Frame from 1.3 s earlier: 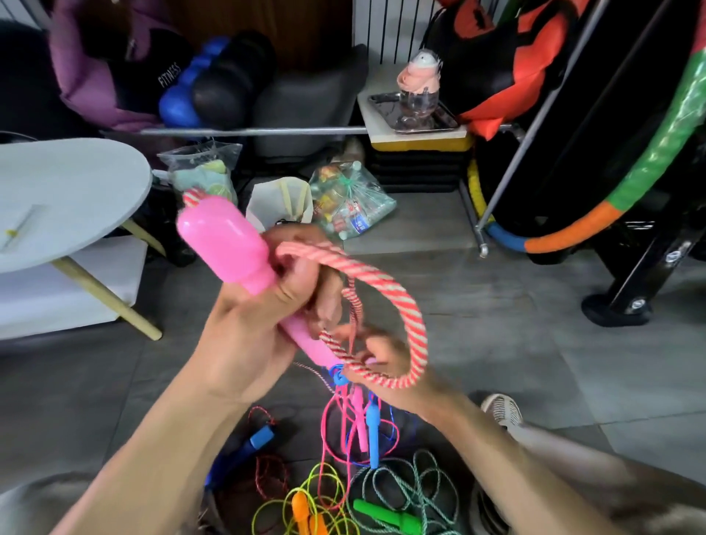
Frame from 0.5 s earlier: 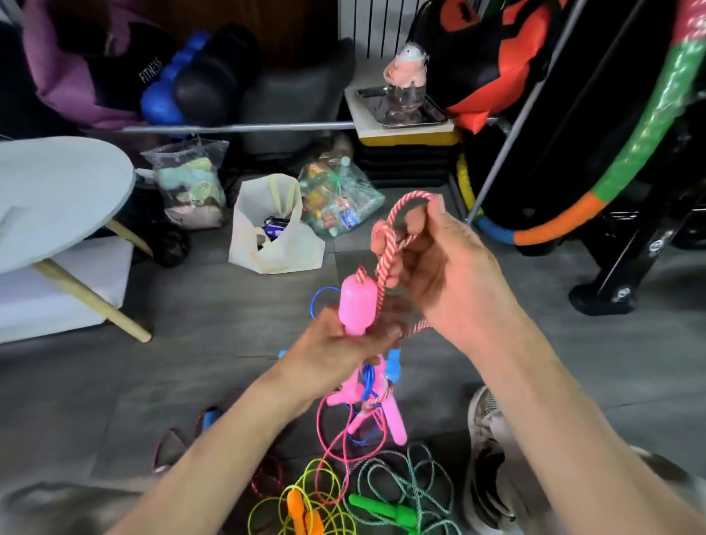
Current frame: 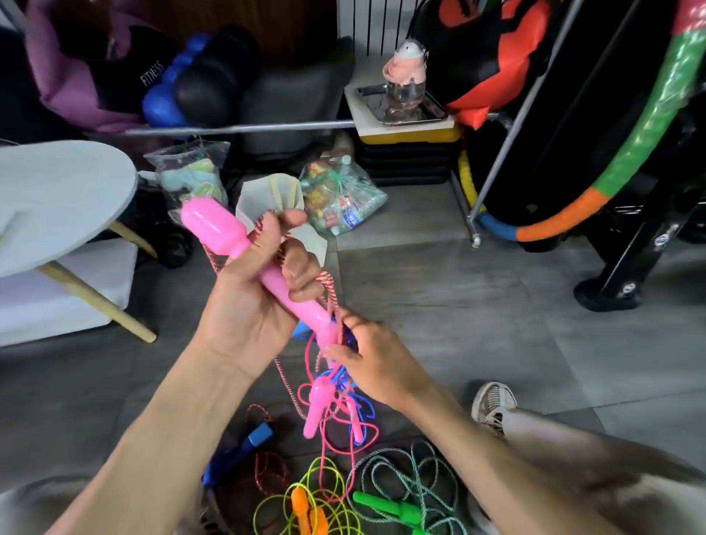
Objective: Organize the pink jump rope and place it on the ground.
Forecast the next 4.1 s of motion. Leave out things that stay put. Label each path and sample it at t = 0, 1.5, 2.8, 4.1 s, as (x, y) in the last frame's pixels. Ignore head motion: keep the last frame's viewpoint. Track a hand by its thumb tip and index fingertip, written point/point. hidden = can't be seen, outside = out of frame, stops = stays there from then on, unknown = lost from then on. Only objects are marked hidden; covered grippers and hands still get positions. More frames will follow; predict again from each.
pink-and-white striped jump rope: (281, 285) (320, 277) (368, 299) (263, 245)
blue jump rope with light blue handles: (347, 392) (342, 369) (369, 380) (305, 432)
plain hot pink jump rope: (329, 408) (334, 407) (345, 410) (347, 434)
left hand: (277, 218)/(305, 221) (324, 292)/(327, 277) (355, 315)/(363, 310) (235, 209)/(245, 205)
right hand: (328, 339)/(323, 314) (425, 195)/(415, 232) (372, 243)/(361, 264) (306, 383)/(306, 387)

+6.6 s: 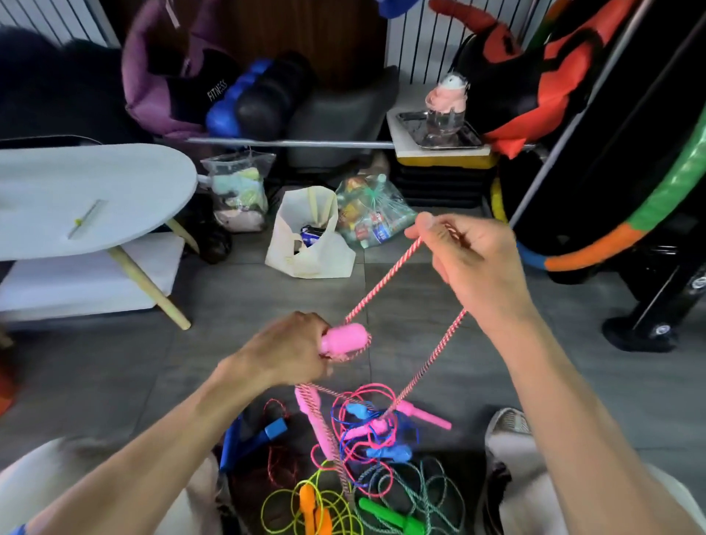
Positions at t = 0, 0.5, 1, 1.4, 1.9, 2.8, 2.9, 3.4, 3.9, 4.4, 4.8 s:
pink-and-white striped jump rope: (353, 336) (208, 239) (229, 266) (337, 318) (360, 306) (257, 273) (293, 283) (337, 261) (270, 265) (386, 294) (339, 293)
blue jump rope with light blue handles: (370, 432) (353, 351) (406, 348) (389, 358) (377, 381) (356, 412) (356, 412) (356, 412) (356, 412) (356, 412) (345, 406)
plain hot pink jump rope: (373, 425) (359, 412) (385, 420) (394, 415) (387, 413) (384, 409) (384, 409) (384, 409) (384, 409) (384, 409) (378, 418)
right hand: (422, 213)/(405, 234) (481, 306)/(481, 310) (500, 236)/(485, 292) (544, 209)/(532, 288) (543, 212)/(535, 289) (380, 303)/(381, 330) (407, 244)/(396, 268) (371, 341)/(339, 335) (398, 288)/(397, 320) (450, 276)/(428, 237) (364, 342)/(358, 339)

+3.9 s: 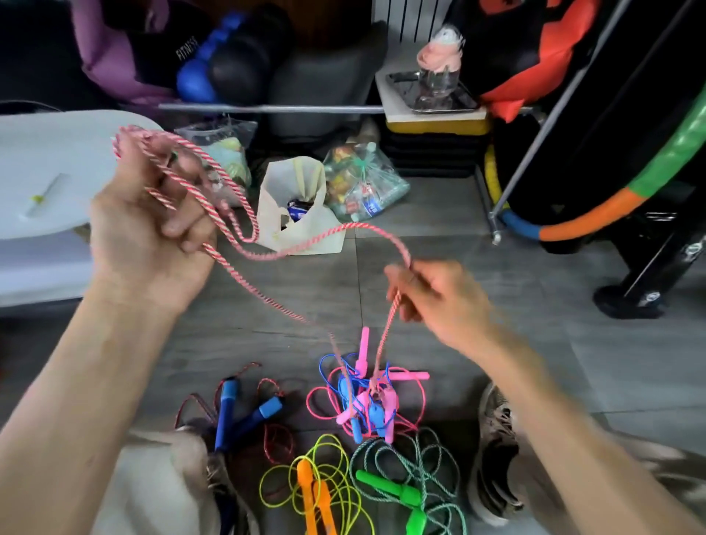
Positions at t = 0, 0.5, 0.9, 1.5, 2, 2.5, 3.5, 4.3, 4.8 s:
pink-and-white striped jump rope: (248, 240) (382, 270) (328, 270) (318, 287) (344, 317) (353, 328) (345, 323) (338, 323) (356, 315)
blue jump rope with light blue handles: (355, 399) (355, 399) (338, 395) (345, 395) (343, 392) (351, 396) (353, 398) (342, 405) (348, 387)
plain hot pink jump rope: (373, 392) (373, 392) (375, 403) (373, 412) (374, 398) (378, 401) (377, 406) (381, 408) (374, 403)
left hand: (179, 151)/(196, 156) (371, 246)/(378, 273) (283, 192)/(297, 199) (284, 200)/(306, 203) (365, 320)/(367, 284) (361, 292)/(365, 299) (366, 316)/(359, 303) (354, 290)/(349, 275) (347, 307)/(347, 300)
right hand: (394, 262)/(393, 297) (454, 247)/(428, 204) (358, 321)/(351, 318) (338, 332)/(337, 334) (369, 292)/(356, 299) (378, 293)/(381, 308) (349, 328)/(356, 307) (338, 336)/(347, 343) (405, 270)/(392, 281)

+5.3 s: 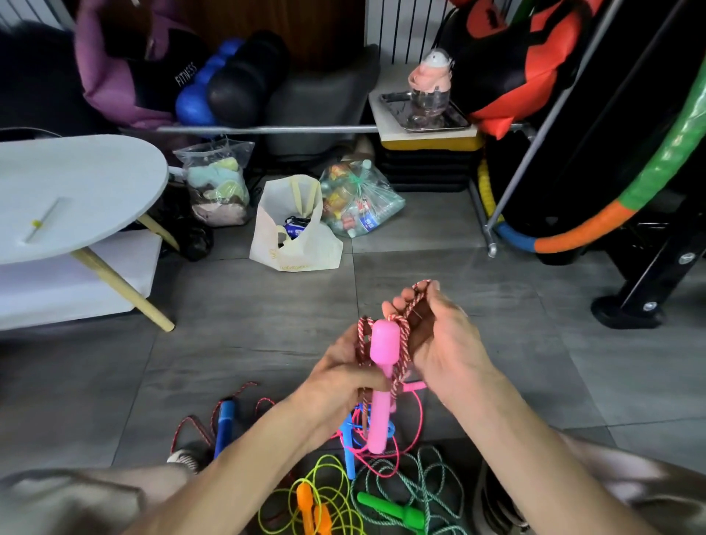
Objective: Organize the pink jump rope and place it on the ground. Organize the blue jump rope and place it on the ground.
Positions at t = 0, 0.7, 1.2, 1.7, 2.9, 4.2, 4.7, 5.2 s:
pink-and-white striped jump rope: (384, 353) (344, 300) (362, 239) (265, 270) (317, 299) (282, 413) stops
blue jump rope with light blue handles: (353, 430) (355, 406) (339, 409) (343, 408) (349, 385) (375, 298) (379, 314) (318, 311)
plain hot pink jump rope: (392, 430) (378, 416) (369, 428) stops
left hand: (385, 392)/(395, 347) (292, 315)/(312, 289) (351, 230)/(357, 190) (250, 220)/(257, 203) (315, 301)/(308, 306) (401, 346)/(388, 287) (345, 235)/(360, 267) (323, 229)/(336, 256)
right hand: (424, 281)/(413, 286) (501, 230)/(481, 236) (327, 367)/(322, 331) (391, 230)/(378, 251) (393, 350)/(395, 356) (417, 159)/(427, 215) (459, 298)/(464, 282) (358, 403)/(352, 361)

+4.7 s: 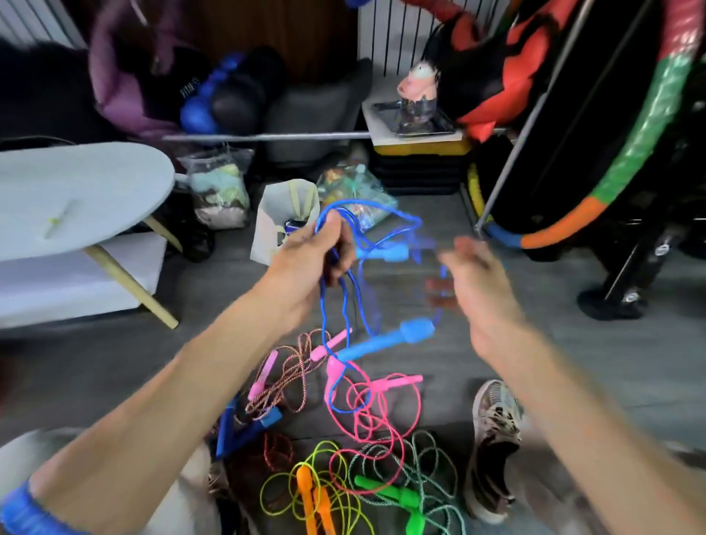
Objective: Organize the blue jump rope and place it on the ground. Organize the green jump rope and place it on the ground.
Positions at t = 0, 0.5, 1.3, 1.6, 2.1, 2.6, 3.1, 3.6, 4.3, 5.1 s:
blue jump rope with light blue handles: (359, 265) (311, 263) (308, 283) (298, 281) (269, 266) (357, 304) (410, 239) (423, 263) (404, 315) (404, 315)
plain hot pink jump rope: (373, 406) (373, 406) (371, 354) (380, 361) (390, 391) (388, 411) stops
green jump rope: (404, 485) (404, 485) (404, 485) (404, 485) (404, 485) (404, 485) (404, 485) (404, 485) (404, 487) (336, 464)
left hand: (334, 214)/(346, 239) (315, 209)/(326, 230) (283, 228)/(298, 252) (271, 227)/(284, 249) (248, 203)/(266, 222) (383, 289)/(370, 304) (288, 231)/(292, 227) (324, 372)/(326, 356) (317, 450)/(319, 440) (374, 407)/(374, 393)
right hand: (436, 272)/(441, 259) (350, 372)/(345, 336) (410, 281)/(391, 282) (450, 259)/(433, 263) (444, 297)/(442, 310) (336, 324)/(333, 290) (406, 217)/(436, 227) (414, 265)/(433, 248) (396, 523)/outside (354, 372)/(357, 369)

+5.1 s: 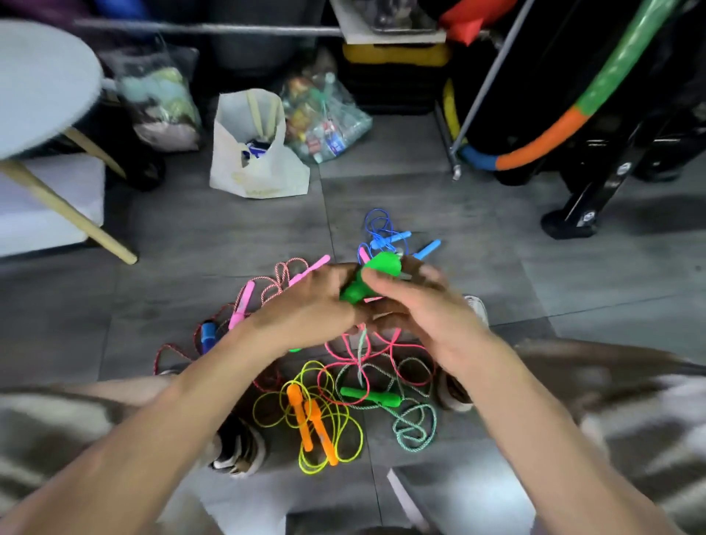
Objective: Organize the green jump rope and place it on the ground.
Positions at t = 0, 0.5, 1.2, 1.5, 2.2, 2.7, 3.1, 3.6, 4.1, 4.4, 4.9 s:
green jump rope: (377, 347) (400, 203) (448, 45) outside (380, 61) (385, 68) (410, 73) (381, 117) (377, 94) (436, 63) (437, 97)
left hand: (380, 312)/(380, 298) (348, 183)/(346, 199) (391, 197)/(397, 223) (384, 182)/(387, 207) (368, 166)/(378, 192) (381, 178)/(381, 202) (379, 196)/(383, 213) (354, 138)/(369, 157) (361, 184)/(373, 172) (393, 203)/(394, 205) (389, 200)/(357, 216)
right hand: (364, 274)/(362, 275) (372, 276)/(368, 286) (486, 83)/(462, 113) (395, 184)/(376, 155) (365, 192)/(352, 187) (434, 167)/(417, 122) (431, 141)/(429, 142) (367, 223)/(360, 164) (372, 195)/(367, 199) (411, 141)/(397, 149) (388, 202)/(402, 196)

